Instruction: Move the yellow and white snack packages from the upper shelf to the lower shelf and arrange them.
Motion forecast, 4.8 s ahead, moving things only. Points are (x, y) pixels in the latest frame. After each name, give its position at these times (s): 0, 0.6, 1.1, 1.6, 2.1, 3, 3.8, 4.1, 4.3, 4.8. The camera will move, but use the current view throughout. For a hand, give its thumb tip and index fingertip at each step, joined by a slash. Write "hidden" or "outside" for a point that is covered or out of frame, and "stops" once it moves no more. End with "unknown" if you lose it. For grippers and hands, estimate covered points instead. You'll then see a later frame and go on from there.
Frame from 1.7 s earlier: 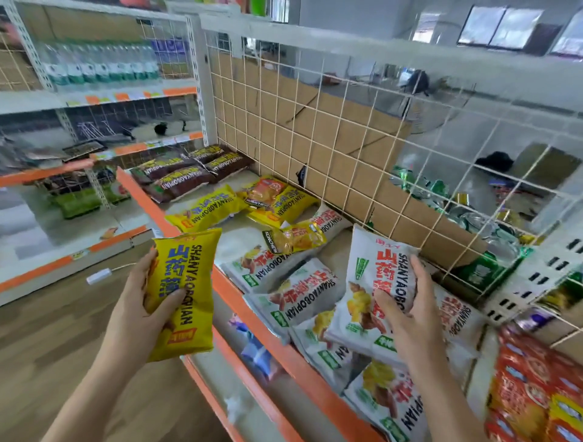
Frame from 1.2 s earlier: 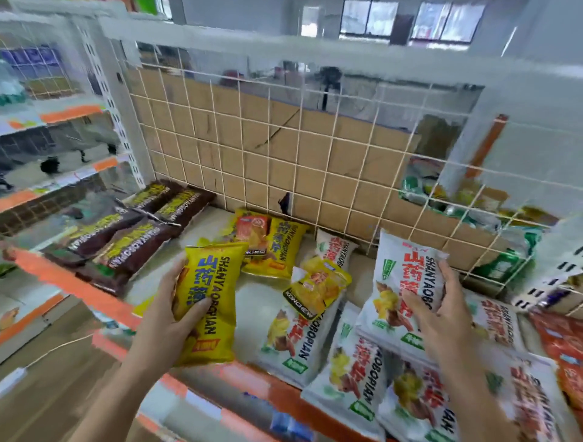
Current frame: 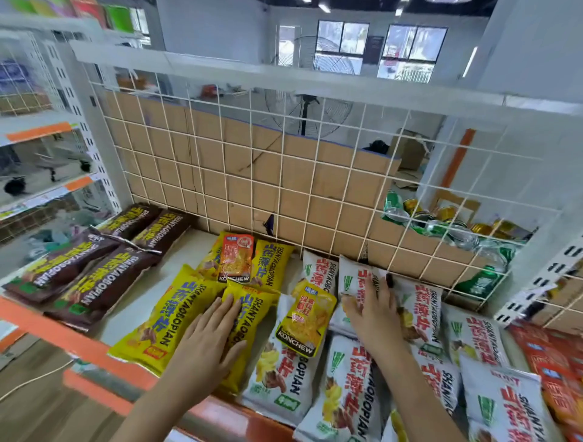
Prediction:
red Konchew snack packet: (236, 257) (236, 257) (239, 257) (238, 250) (225, 231) (332, 299) outside outside outside outside
yellow Konchew snack packet: (306, 317) (306, 317) (305, 318) (305, 316) (306, 308) outside outside outside outside outside
left hand: (246, 329)/(239, 310) (228, 278)/(229, 260) (245, 268)/(233, 237) (235, 263)/(229, 227) (219, 238)/(217, 233) (326, 314)/(331, 299) outside outside outside outside
right hand: (345, 295)/(367, 271) (331, 292)/(345, 276) (292, 311)/(324, 292) (292, 317)/(332, 291) (307, 309)/(316, 303) outside outside outside outside outside

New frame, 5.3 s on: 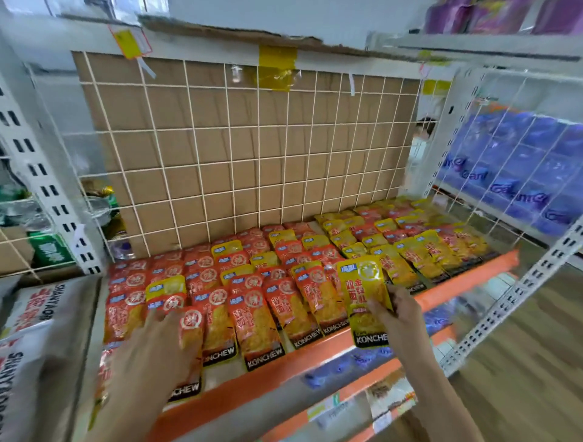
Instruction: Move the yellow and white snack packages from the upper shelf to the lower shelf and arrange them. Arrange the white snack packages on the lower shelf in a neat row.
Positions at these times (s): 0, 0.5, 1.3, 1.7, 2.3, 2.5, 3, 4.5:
red Konchew snack packet: (182, 354) (179, 339) stops
yellow Konchew snack packet: (366, 301) (398, 268) (388, 266) (393, 273) hidden hidden hidden hidden
left hand: (205, 329)/(190, 300) (308, 285)/(291, 269) (281, 299)/(268, 273) (147, 362)/(133, 338) outside outside outside outside
right hand: (366, 300)/(369, 298) (396, 265)/(400, 262) (377, 279)/(379, 258) (316, 299)/(314, 275) (81, 347)/(102, 306) outside/(9, 325) outside outside/(43, 271)

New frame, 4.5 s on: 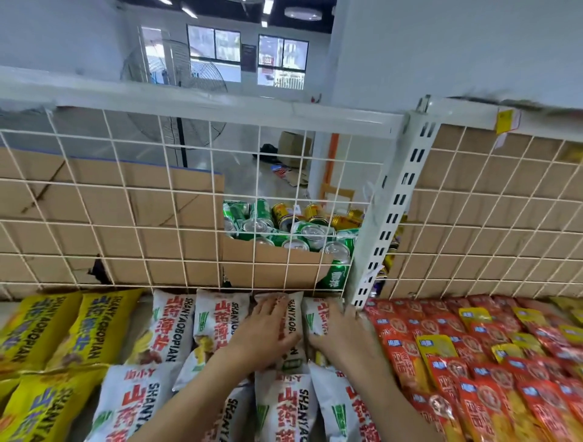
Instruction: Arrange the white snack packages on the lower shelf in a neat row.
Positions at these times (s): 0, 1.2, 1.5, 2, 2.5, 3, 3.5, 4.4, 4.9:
white yam chip bag: (217, 335) (222, 338) (226, 339) (231, 340) (225, 343) (229, 337) (231, 339) stops
left hand: (300, 329)/(288, 289) (240, 330)/(224, 288) (261, 356)/(237, 298) (249, 326)/(243, 297) (201, 317)/(196, 290) (197, 336)/(188, 293) stops
right hand: (307, 329)/(331, 295) (260, 322)/(266, 290) (251, 346)/(259, 294) (258, 343)/(267, 297) (228, 335)/(234, 295) (189, 370)/(211, 305) (190, 382)/(212, 310) (199, 365)/(219, 308) (195, 383)/(219, 309)

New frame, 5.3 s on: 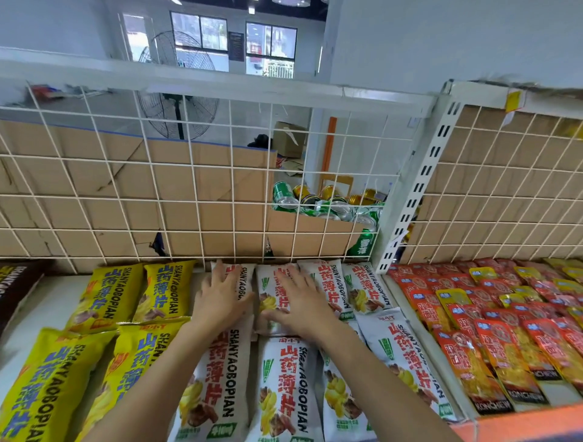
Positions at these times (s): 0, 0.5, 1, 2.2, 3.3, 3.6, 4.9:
white yam chip bag: (403, 360) (403, 360) (413, 371) (415, 361) stops
left hand: (254, 287)/(238, 259) (325, 307)/(324, 283) (378, 333)/(363, 304) (366, 297)/(372, 295) (370, 319)/(372, 306) (375, 303)/(368, 307) (326, 307)/(317, 319)
right hand: (262, 308)/(277, 263) (376, 313)/(384, 282) (390, 361)/(405, 325) (389, 390)/(429, 317) (393, 420)/(420, 328) (390, 417)/(423, 327) (340, 414)/(357, 349)

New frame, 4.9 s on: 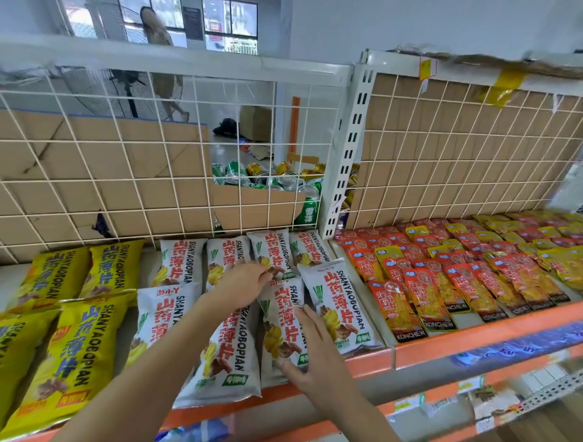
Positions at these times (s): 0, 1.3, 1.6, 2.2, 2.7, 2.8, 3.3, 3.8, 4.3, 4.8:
white yam chip bag: (286, 330) (279, 312) (281, 312) (278, 312) (278, 315) (280, 316) (282, 319) (286, 319) (288, 314) (292, 314)
left hand: (269, 270)/(263, 282) (273, 254)/(273, 260) (291, 259)/(287, 268) (286, 258)/(280, 265) (280, 257)/(282, 250) (287, 274)/(293, 256) (297, 314)/(299, 272) (312, 313)/(305, 271) (330, 343)/(312, 283) (329, 344)/(314, 290)
right hand: (274, 354)/(291, 299) (259, 348)/(302, 286) (254, 338)/(305, 299) (256, 348)/(306, 289) (261, 348)/(307, 288) (258, 341)/(303, 286) (301, 310)/(327, 279) (319, 305)/(348, 270) (322, 324)/(345, 271) (323, 316)/(346, 271)

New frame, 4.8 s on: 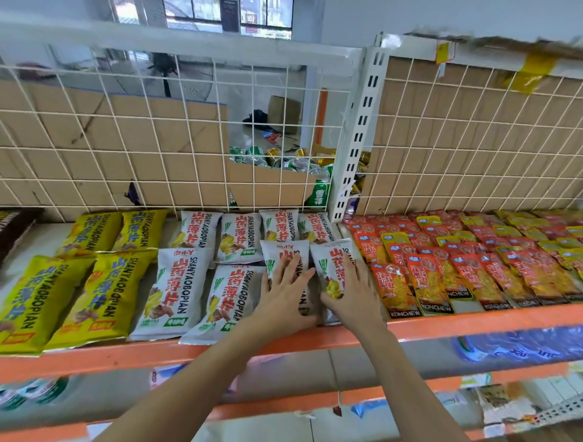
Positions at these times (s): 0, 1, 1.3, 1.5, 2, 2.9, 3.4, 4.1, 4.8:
white yam chip bag: (224, 303) (229, 301) (224, 303) (219, 298) (228, 281) (238, 262) (234, 267) (230, 281) (226, 281)
left hand: (323, 311)/(314, 263) (252, 304)/(230, 263) (246, 299)/(225, 262) (238, 298)/(218, 258) (249, 299)/(215, 246) (235, 316)/(233, 286) (234, 301)/(226, 261) (220, 253)/(215, 236) (230, 237)/(233, 237)
right hand: (321, 287)/(347, 248) (276, 295)/(276, 270) (277, 293)/(274, 272) (269, 284)/(269, 262) (249, 240)/(246, 243) (257, 215)/(261, 217) (253, 220)/(257, 222) (244, 234)/(253, 233) (201, 301)/(243, 253)

